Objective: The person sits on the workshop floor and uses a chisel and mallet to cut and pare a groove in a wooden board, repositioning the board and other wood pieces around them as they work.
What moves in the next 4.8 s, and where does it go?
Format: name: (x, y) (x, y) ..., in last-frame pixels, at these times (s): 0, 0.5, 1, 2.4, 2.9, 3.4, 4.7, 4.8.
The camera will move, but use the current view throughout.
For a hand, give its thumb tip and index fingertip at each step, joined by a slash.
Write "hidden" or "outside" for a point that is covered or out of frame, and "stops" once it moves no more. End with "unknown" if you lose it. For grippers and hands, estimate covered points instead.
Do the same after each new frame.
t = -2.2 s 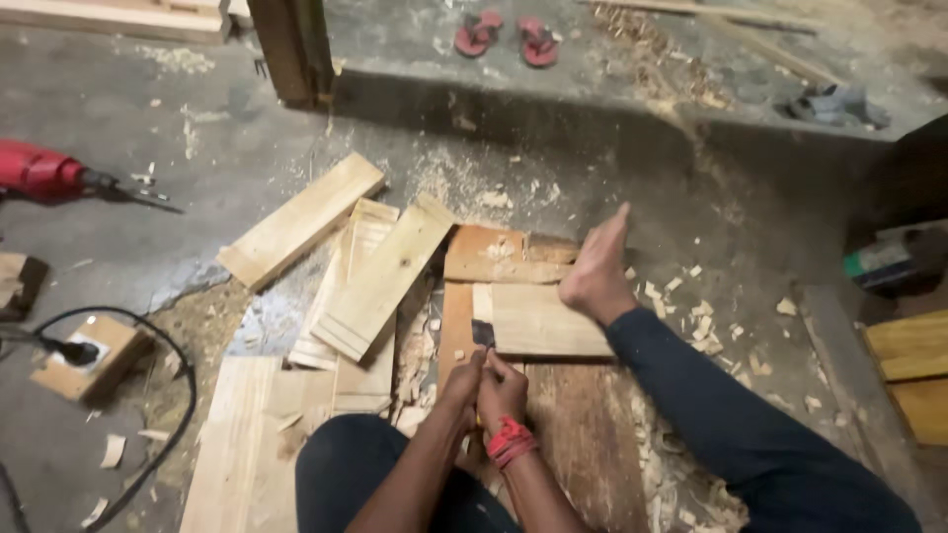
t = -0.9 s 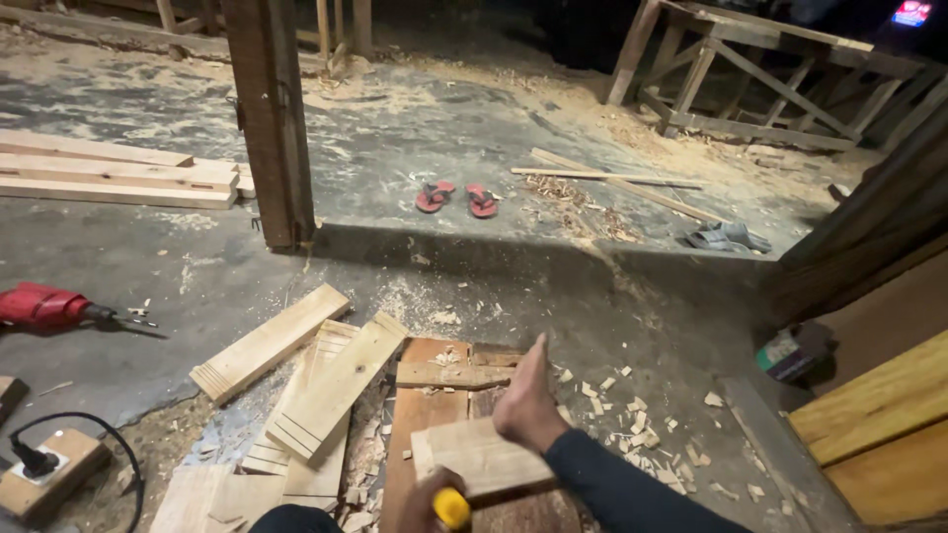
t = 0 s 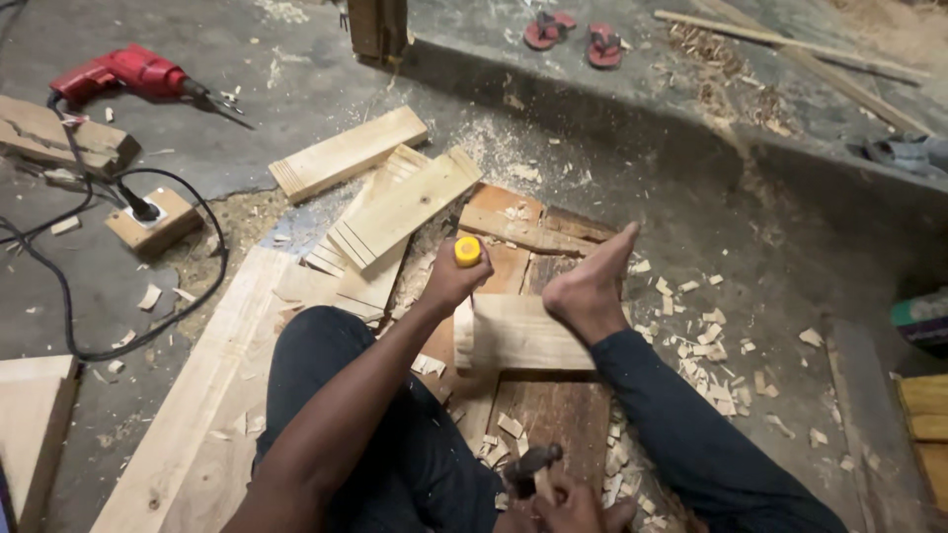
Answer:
yellow-handled chisel: (468, 261) (474, 262) (475, 265) (479, 318) (478, 319) (488, 333) (432, 277) (448, 277)
wooden-handled hammer: (544, 483) (587, 361) (516, 172) (656, 226) (592, 295) (596, 296) (579, 279) (580, 265)
left hand: (494, 265)/(487, 266) (495, 269)/(489, 270) (496, 275)/(490, 273) (501, 329)/(495, 328) (499, 330)/(492, 329) (509, 347)/(504, 344) (464, 285)/(457, 284) (468, 282)/(461, 281)
right hand: (553, 330)/(590, 300) (574, 389)/(570, 374) (533, 239)/(537, 231) (612, 261)/(618, 250) (558, 309)/(567, 287) (554, 327)/(554, 314) (557, 312)/(566, 296) (557, 306)/(567, 290)

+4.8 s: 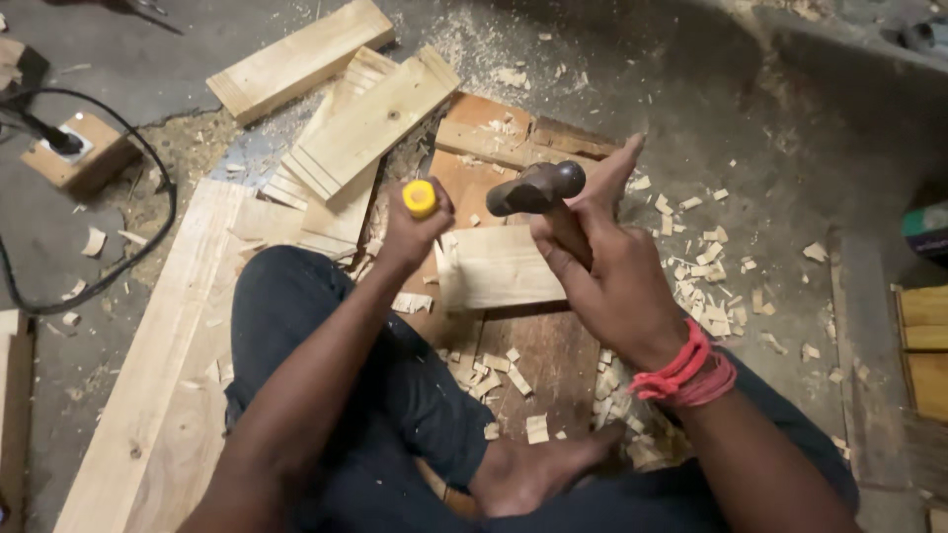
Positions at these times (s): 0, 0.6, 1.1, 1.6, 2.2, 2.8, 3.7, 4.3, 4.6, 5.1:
yellow-handled chisel: (424, 207) (456, 204) (411, 225) (423, 201) (456, 298) (452, 272) (456, 250) (457, 252) (458, 243) (459, 235)
wooden-handled hammer: (563, 225) (522, 136) (545, 397) (528, 380) (448, 252) stops
left hand: (447, 212)/(439, 212) (482, 215)/(474, 213) (450, 246)/(451, 223) (454, 215)/(463, 202) (474, 329)/(472, 265) (445, 277)/(459, 279) (456, 250)/(467, 268) (460, 232)/(470, 250) (459, 235)/(470, 252) (463, 217)/(474, 234)
right hand: (545, 242)/(556, 221) (511, 176)/(529, 155) (539, 390)/(537, 390) (542, 379)/(555, 370) (484, 293)/(468, 286) (436, 293)/(456, 267) (440, 255)/(458, 238) (447, 249)/(465, 232) (447, 253)/(465, 236) (451, 228)/(465, 214)

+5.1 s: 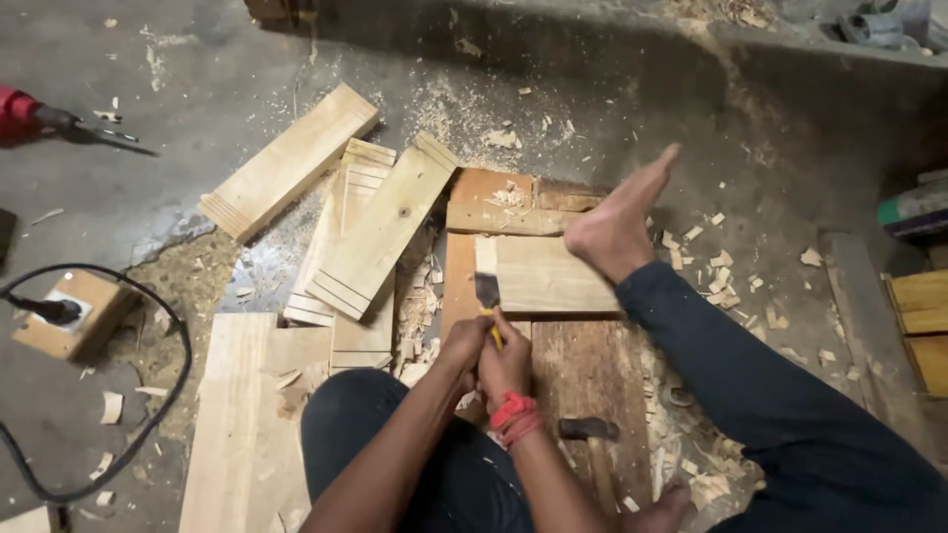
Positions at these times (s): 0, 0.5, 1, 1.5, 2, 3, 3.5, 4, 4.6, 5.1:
yellow-handled chisel: (490, 314) (491, 279) (504, 274) (578, 431) (464, 212) (521, 243) (460, 290) (467, 343) (583, 476) (566, 370)
wooden-handled hammer: (600, 466) (600, 466) (600, 466) (615, 455) (635, 439) (657, 245) (616, 483) outside hidden hidden
short wooden board with notched ends: (563, 275) (563, 275) (563, 275) (563, 275) (563, 275) (563, 275) (566, 278) (578, 327) (542, 324) (542, 324)
left hand: (492, 296)/(505, 309) (493, 277)/(506, 297) (505, 263)/(512, 282) (565, 454)/(593, 387) (496, 217)/(484, 214) (523, 256)/(520, 238) (515, 317)/(506, 269) (529, 372)/(519, 297) outside outside
right hand: (482, 309)/(491, 290) (485, 294)/(483, 285) (497, 281)/(502, 266) (594, 424)/(578, 409) (599, 217)/(601, 188) (587, 291)/(584, 256) (590, 488)/(588, 469) (595, 476)/(598, 453) (613, 459)/(585, 427) (582, 375)/(573, 328)

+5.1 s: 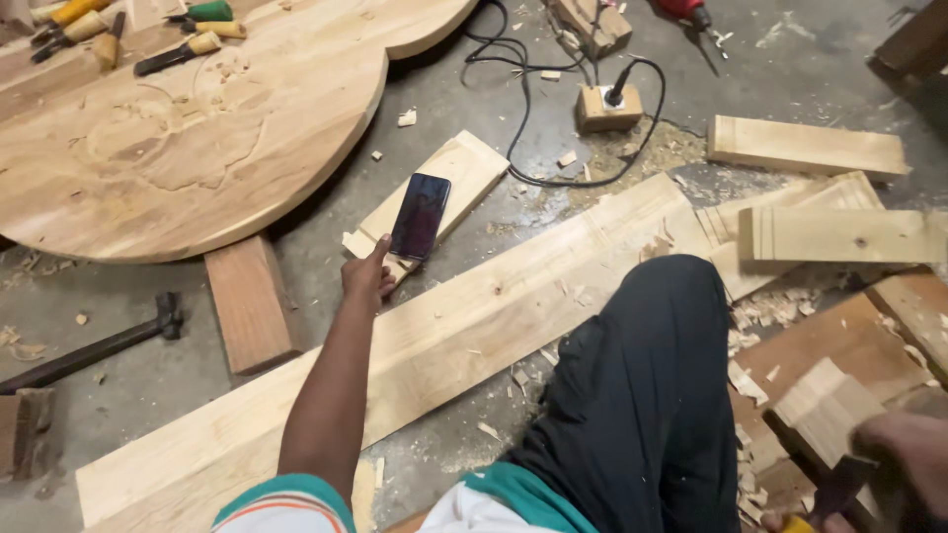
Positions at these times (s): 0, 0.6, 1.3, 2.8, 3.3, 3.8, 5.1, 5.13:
yellow-handled chisel: (824, 503) (794, 497) (801, 504) (782, 492) (847, 361) (923, 345) (899, 339) (896, 336)
left hand: (395, 230)/(383, 254) (407, 248)/(377, 267) (413, 183)/(370, 195) (679, 469)/(739, 406) (890, 405)/(885, 383) (945, 375)/(935, 366) (920, 368)/(910, 360) (917, 366)/(907, 358)
right hand: (843, 523)/(881, 488) (877, 493)/(901, 460) (889, 466)/(898, 435) (805, 492)/(791, 464) outside outside stops

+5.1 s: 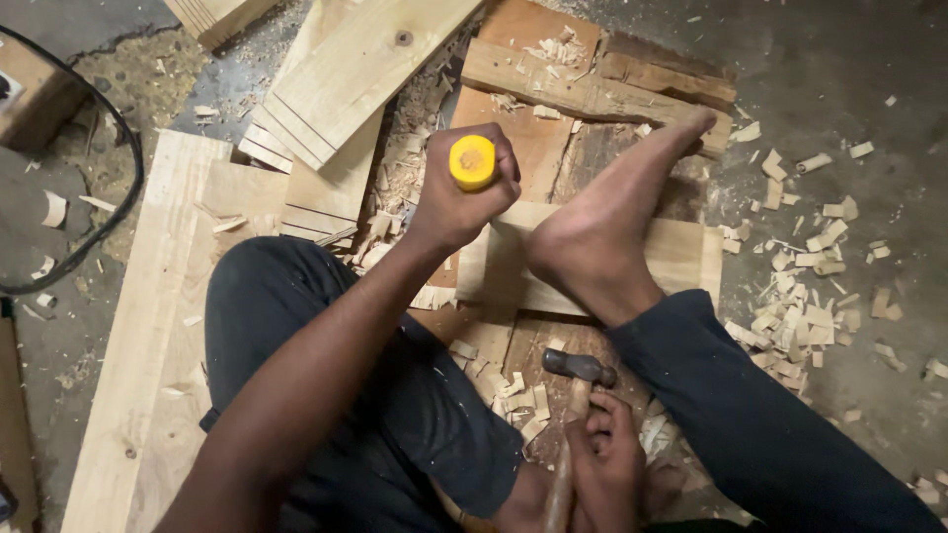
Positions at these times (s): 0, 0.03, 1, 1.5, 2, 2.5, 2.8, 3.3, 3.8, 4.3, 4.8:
yellow-handled chisel: (472, 170) (469, 170) (470, 167) (493, 165) (496, 169) (491, 147) (495, 175) (502, 184) (494, 192) (499, 189) (499, 222)
wooden-handled hammer: (573, 425) (572, 425) (586, 424) (661, 279) (581, 195) (654, 297) (664, 280) (584, 219) (716, 251) (599, 240) (918, 298)
left hand: (512, 186)/(498, 185) (508, 185)/(495, 185) (513, 182)/(500, 180) (527, 181)/(515, 179) (534, 185)/(524, 176) (528, 172)/(515, 171) (530, 194)/(517, 193) (533, 197)/(524, 189) (528, 212)/(515, 211) (532, 210)/(523, 205) (529, 240)/(515, 239)
right hand: (569, 423)/(589, 400) (569, 423)/(589, 400) (570, 433)/(577, 406) (673, 360)/(713, 260) (609, 274)/(605, 168) (662, 362)/(682, 264) (689, 367)/(710, 265) (606, 285)/(611, 184) (734, 369)/(762, 270) (620, 311)/(622, 236) (890, 388)/(823, 329)

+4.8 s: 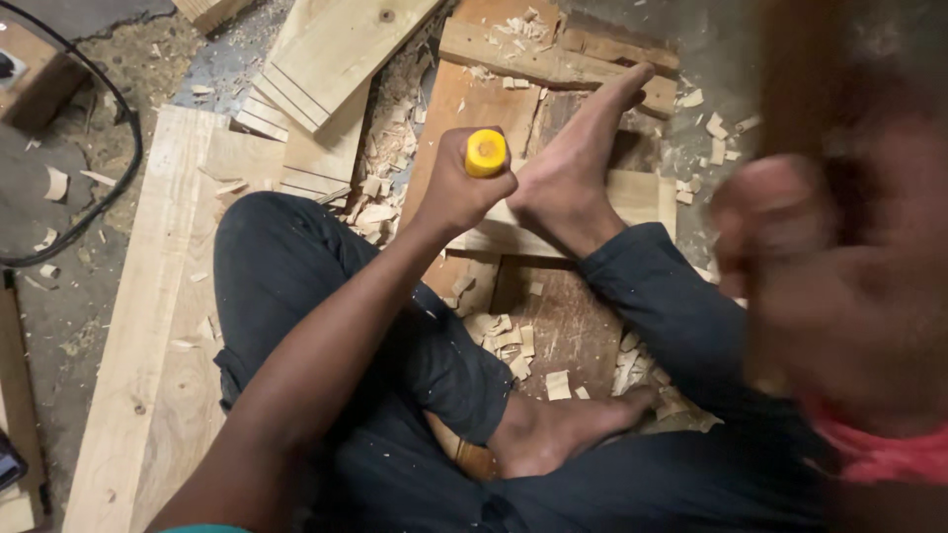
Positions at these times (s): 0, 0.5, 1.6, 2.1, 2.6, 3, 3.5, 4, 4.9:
yellow-handled chisel: (484, 158) (480, 151) (480, 193) (472, 212) (450, 121) (459, 110) (467, 113) (477, 112) (479, 106)
wooden-handled hammer: (792, 133) (583, 179) (637, 227) (551, 267) (595, 365) (591, 367) (589, 355) (733, 139) (881, 140)
left hand: (511, 174)/(499, 172) (510, 174)/(500, 171) (511, 211)/(497, 213) (502, 243)/(504, 229) (484, 131)/(472, 126) (488, 122)/(481, 120) (497, 131)/(487, 124) (504, 129)/(493, 127) (507, 128)/(497, 120)
right hand: (780, 201)/(737, 178) (610, 236)/(622, 230) (650, 289)/(666, 291) (567, 297)/(584, 273) (584, 398)/(580, 384) (578, 396)/(575, 400) (578, 383)/(574, 381) (699, 135)/(698, 84) (537, 145)/(614, 62)

